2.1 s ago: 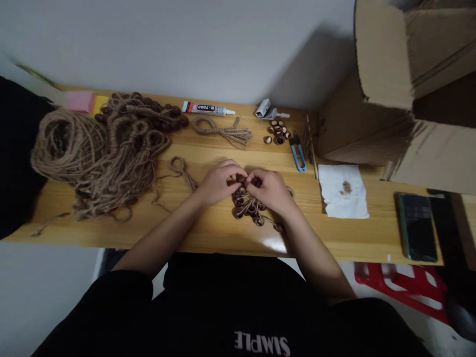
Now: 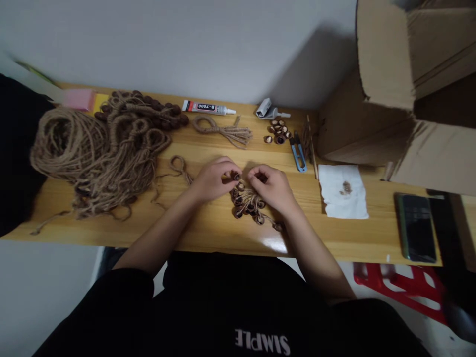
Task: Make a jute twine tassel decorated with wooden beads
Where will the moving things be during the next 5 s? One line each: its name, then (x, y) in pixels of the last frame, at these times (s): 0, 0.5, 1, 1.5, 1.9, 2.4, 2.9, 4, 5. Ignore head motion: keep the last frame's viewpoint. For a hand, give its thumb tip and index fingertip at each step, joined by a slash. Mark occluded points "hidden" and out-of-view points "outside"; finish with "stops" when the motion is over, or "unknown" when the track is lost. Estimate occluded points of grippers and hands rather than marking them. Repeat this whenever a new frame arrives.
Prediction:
brown and cream wooden bead: (268, 139) (268, 139) (268, 139) (268, 139) (268, 141) (267, 143) (267, 143) (241, 162) (240, 166)
left hand: (237, 181)/(241, 176) (228, 171)/(236, 173) (230, 169)/(236, 172) (260, 145)/(267, 139) (269, 144)/(273, 139) (266, 145)/(268, 144) (267, 144)/(268, 146) (242, 167)/(243, 162) (238, 170)/(244, 166)
right hand: (251, 177)/(247, 179) (253, 178)/(246, 177) (254, 177)/(250, 175) (251, 181)/(242, 179) (252, 181)/(242, 179) (251, 181)/(242, 179) (251, 181)/(241, 179) (253, 176)/(248, 170) (255, 170)/(253, 168)

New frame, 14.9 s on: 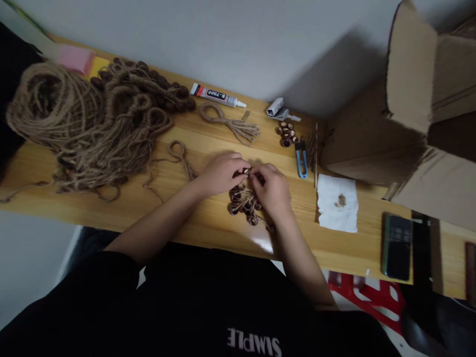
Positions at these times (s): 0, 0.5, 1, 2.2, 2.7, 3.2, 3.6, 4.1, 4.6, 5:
left hand: (245, 174)/(247, 176) (244, 175)/(248, 174) (238, 169)/(249, 166) (234, 168)/(245, 172) (238, 168)/(247, 173) (252, 178)/(253, 181) (248, 180)/(244, 185) (249, 170)/(247, 171) (251, 173)/(249, 177) (250, 172)/(250, 176)
right hand: (253, 175)/(248, 176) (254, 176)/(250, 173) (254, 175)/(250, 169) (262, 179)/(258, 169) (263, 179)/(259, 169) (267, 178)/(263, 168) (265, 178)/(258, 171) (256, 176)/(257, 167) (253, 176)/(255, 167) (258, 170)/(259, 162)

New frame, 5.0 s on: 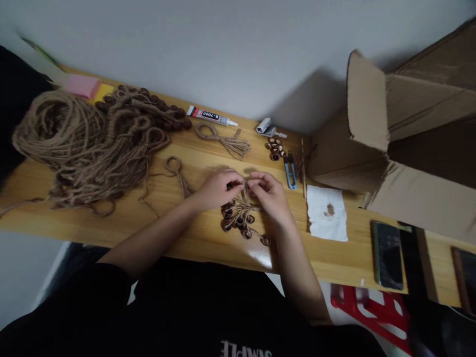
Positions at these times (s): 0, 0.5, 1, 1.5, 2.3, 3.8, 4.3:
dark brown wooden bead: (274, 157) (274, 157) (274, 157) (274, 157) (274, 157) (276, 156) (265, 160)
left hand: (242, 185)/(242, 188) (240, 184)/(245, 187) (240, 181)/(245, 185) (241, 181)/(243, 185) (241, 181)/(245, 183) (273, 163)/(282, 155) (270, 166)/(275, 160)
right hand: (249, 183)/(250, 175) (244, 188)/(248, 178) (247, 184)/(248, 177) (251, 188)/(250, 176) (244, 190)/(245, 182) (245, 192)/(237, 193) (245, 194)/(237, 194)

